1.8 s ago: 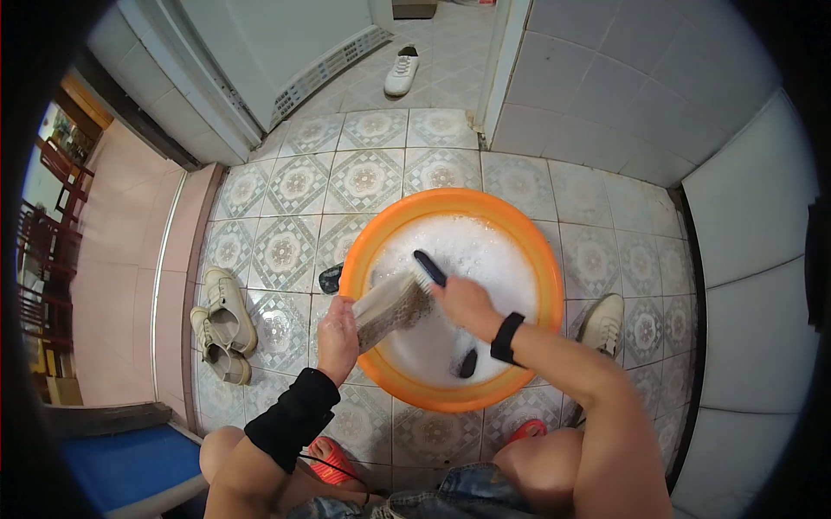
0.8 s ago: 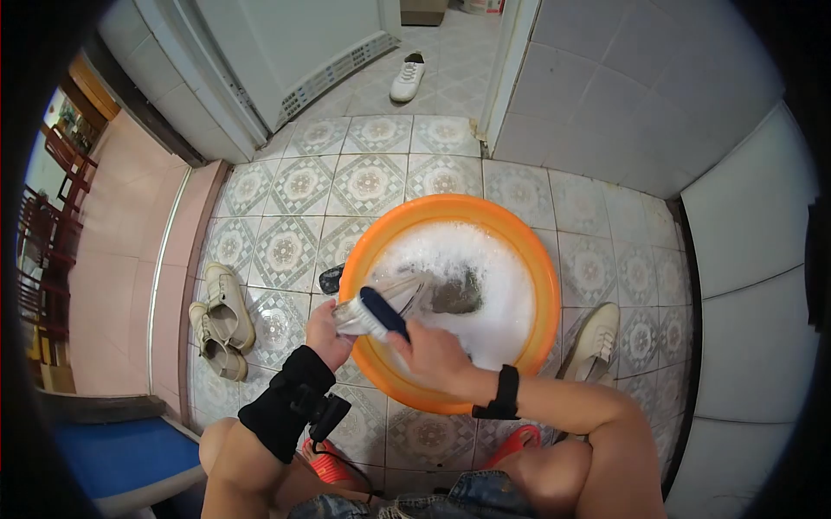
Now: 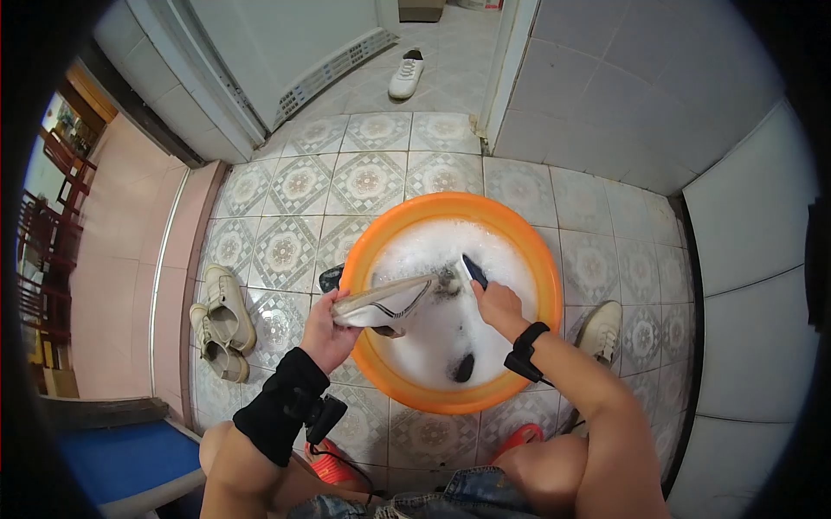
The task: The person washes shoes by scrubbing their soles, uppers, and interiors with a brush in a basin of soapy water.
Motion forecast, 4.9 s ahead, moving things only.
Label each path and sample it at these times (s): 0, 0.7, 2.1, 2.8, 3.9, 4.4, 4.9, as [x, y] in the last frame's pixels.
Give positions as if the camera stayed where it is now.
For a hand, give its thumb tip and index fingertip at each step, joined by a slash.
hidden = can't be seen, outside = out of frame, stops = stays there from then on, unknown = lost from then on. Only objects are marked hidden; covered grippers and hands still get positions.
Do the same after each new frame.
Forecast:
white sneaker with black stripes: [384, 305] [400, 284] [397, 260] [375, 265] [373, 311] [387, 327] [423, 289]
navy and white scrub brush: [473, 272] [471, 281] [470, 290] [409, 269] [450, 290] [411, 303] [455, 268]
left hand: [337, 294]/[352, 291] [354, 256]/[379, 254] [398, 280]/[403, 245] [387, 279]/[394, 246] [353, 368]/[352, 348] [383, 280]/[400, 294] [405, 275]/[426, 277]
right hand: [473, 286]/[488, 299] [467, 293]/[486, 292] [487, 289]/[500, 311] [444, 244]/[461, 268] [462, 290]/[474, 314] [414, 313]/[424, 336] [451, 282]/[463, 302]

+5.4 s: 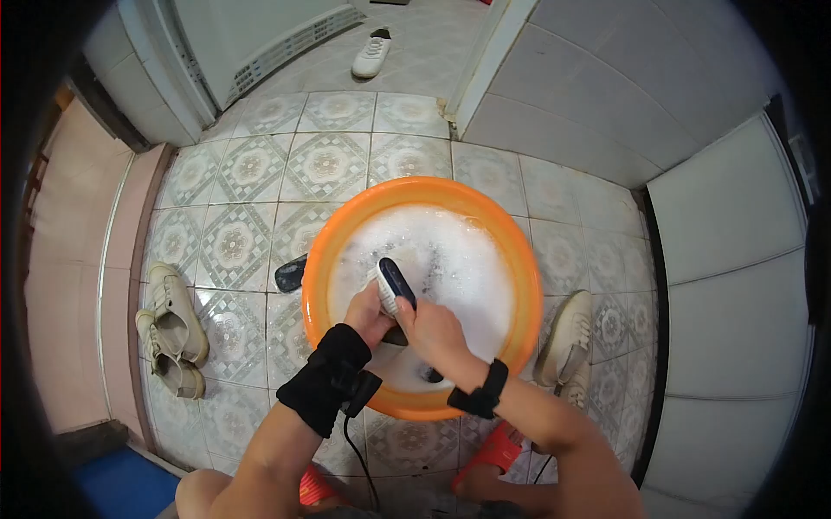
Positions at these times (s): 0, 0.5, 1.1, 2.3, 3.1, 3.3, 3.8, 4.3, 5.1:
white sneaker with black stripes: [393, 311] [389, 283] [367, 294] [381, 289] [389, 284] [378, 286] [394, 284] [384, 282] [405, 270]
navy and white scrub brush: [395, 283] [430, 253] [420, 265] [401, 263] [419, 250] [409, 267] [442, 270] [409, 269] [453, 268]
left hand: [377, 274]/[400, 277] [394, 277]/[411, 294] [407, 309]/[408, 293] [361, 256]/[386, 255] [359, 255]/[386, 257] [359, 253]/[387, 256] [392, 316]/[368, 276] [374, 344]/[364, 316] [404, 347]/[399, 328]
right hand: [412, 291]/[426, 310] [434, 269]/[447, 291] [434, 275]/[449, 297] [409, 285]/[417, 308] [416, 267]/[426, 287] [415, 281]/[426, 301] [441, 277]/[449, 299] [418, 281]/[427, 301] [432, 270]/[428, 282]

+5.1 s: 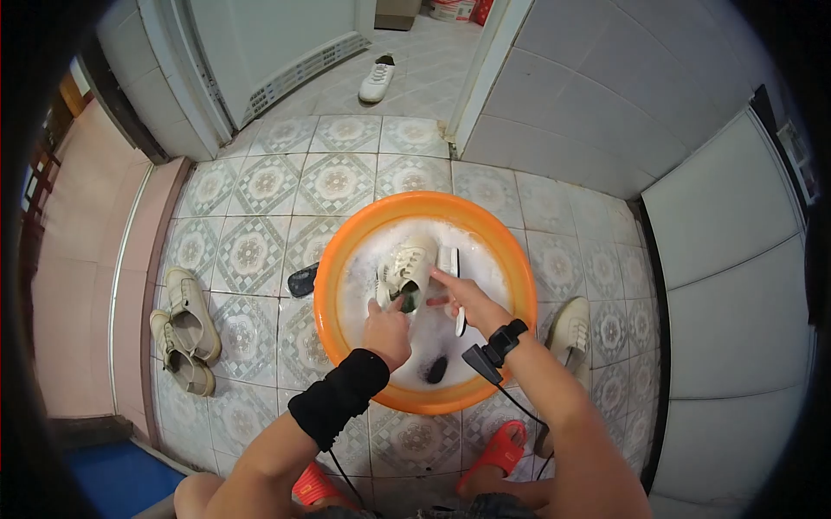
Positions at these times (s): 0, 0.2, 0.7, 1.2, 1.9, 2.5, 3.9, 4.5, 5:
white sneaker with black stripes: [408, 272] [409, 275] [413, 293] [441, 305] [446, 309] [452, 310] [436, 295] [454, 300] [454, 297]
navy and white scrub brush: [451, 270] [439, 272] [452, 269] hidden hidden hidden [459, 326] hidden hidden
left hand: [407, 343]/[402, 326] [414, 331]/[405, 306] [394, 290]/[416, 297] [419, 302]/[436, 311] [423, 304]/[434, 313] [440, 306]/[453, 312] [415, 290]/[432, 300] [438, 295]/[452, 308] [442, 293]/[453, 305]
right hand: [431, 270]/[429, 283] [418, 296]/[425, 299] [448, 284]/[452, 305] [449, 315]/[458, 320] [472, 321]/[473, 323] [477, 308]/[478, 310] [467, 327]/[473, 343] [464, 303]/[468, 316] [462, 303]/[467, 318]

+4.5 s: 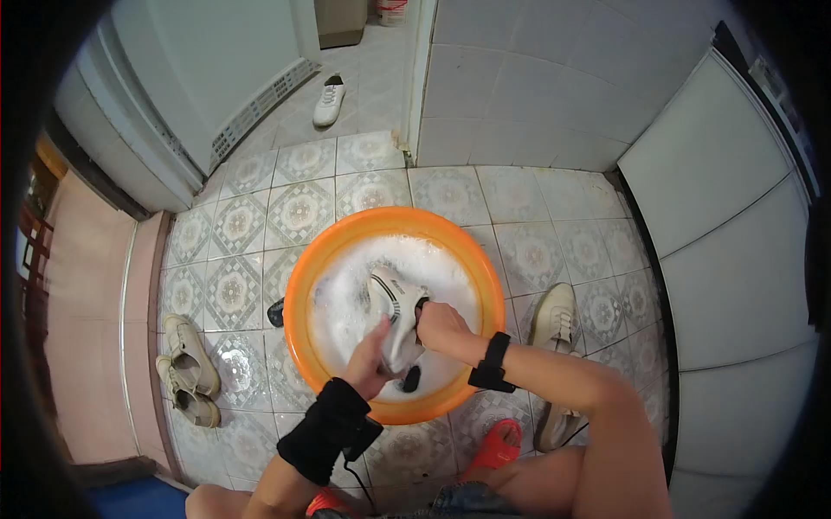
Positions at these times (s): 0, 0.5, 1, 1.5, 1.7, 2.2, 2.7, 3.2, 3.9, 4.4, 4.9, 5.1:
white sneaker with black stripes: [397, 315] [397, 313] [403, 317] [384, 314] [382, 317] [384, 302] [372, 304] [369, 303] [369, 306] [373, 286] [370, 304] [375, 298]
navy and white scrub brush: hidden hidden hidden [413, 317] [407, 326] [387, 358] [392, 323] [397, 344] [395, 346] [396, 319] [394, 347] [398, 349]
left hand: [378, 313]/[400, 323] [380, 311]/[399, 320] [389, 314]/[408, 327] [360, 309]/[380, 320] [353, 308]/[375, 320] [340, 305]/[365, 316] [352, 315]/[375, 326] [341, 300]/[360, 313] [344, 302]/[356, 321] [358, 312]/[374, 323] [346, 305]/[357, 320] [343, 302]/[354, 318]
right hand: [415, 315]/[425, 326] [413, 315]/[424, 329] [418, 328]/[424, 324] [414, 334]/[434, 338] [417, 338]/[436, 335] [399, 358]/[416, 385] [403, 325]/[409, 354] [406, 359]/[428, 355] [403, 358]/[426, 359] [405, 320]/[410, 347] [407, 344]/[431, 379] [407, 356]/[431, 378]

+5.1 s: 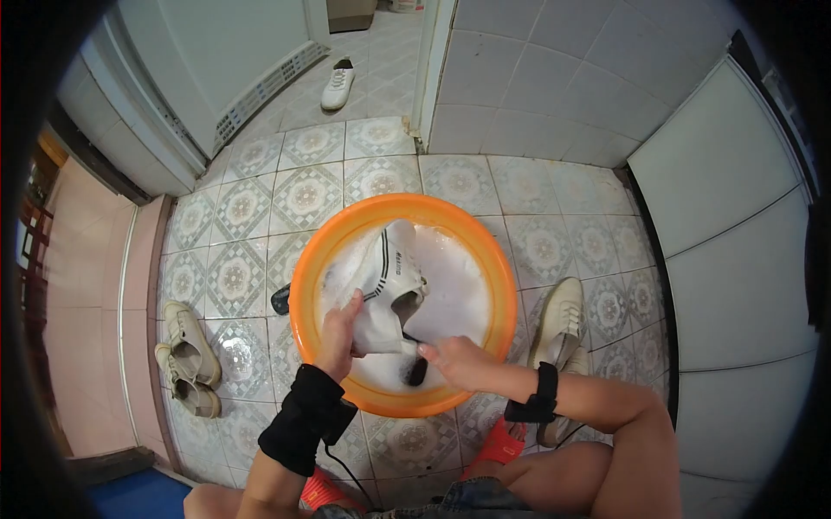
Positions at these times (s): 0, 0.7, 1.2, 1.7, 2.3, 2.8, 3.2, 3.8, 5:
white sneaker with black stripes: [388, 288] [380, 303] [380, 265] [405, 235] [417, 270] [371, 302] [370, 303] [381, 322] [362, 318]
navy and white scrub brush: [412, 341] [413, 338] [426, 313] [427, 318] [413, 307] [402, 298] [393, 290] [398, 281] [386, 282]
left hand: [355, 291]/[365, 308] [365, 293]/[376, 311] [373, 304]/[353, 273] [392, 315]/[375, 264] [414, 329]/[400, 288] [377, 336]/[363, 308] [370, 342]/[360, 324] [370, 337]/[364, 320] [354, 322]/[355, 318]
right hand: [420, 349]/[444, 372] [423, 345]/[443, 346] [450, 319]/[471, 334] [434, 294]/[432, 284] [429, 263]/[417, 255] [442, 324]/[440, 315] [426, 306]/[437, 305] [424, 301]/[435, 303] [415, 304]/[426, 308]

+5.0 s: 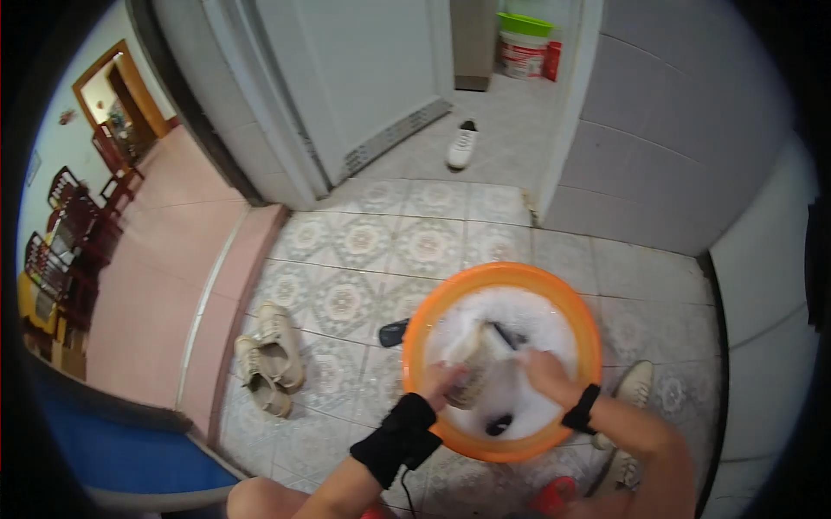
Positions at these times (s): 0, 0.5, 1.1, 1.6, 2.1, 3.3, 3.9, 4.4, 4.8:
white sneaker with black stripes: [470, 366] [481, 364] [474, 355] [474, 356] [482, 348] [479, 340] [475, 339] [443, 344] [460, 347]
navy and white scrub brush: [500, 339] [477, 361] [488, 351] [492, 341] [530, 337] [522, 344] [509, 344] [545, 343] [499, 341]
left hand: [464, 368]/[462, 365] [462, 373]/[465, 368] [447, 350]/[462, 348] [447, 356]/[465, 350] [440, 334]/[464, 331] [449, 315]/[468, 311] [456, 307]/[472, 309] [430, 334]/[407, 342] [439, 355]/[438, 351]
right hand: [520, 362]/[526, 368] [511, 374]/[509, 376] [512, 378]/[515, 377] [513, 363]/[516, 366] [543, 358]/[548, 369] [537, 370]/[550, 359] [526, 371]/[540, 362] [539, 356]/[543, 365] [509, 358]/[514, 371]

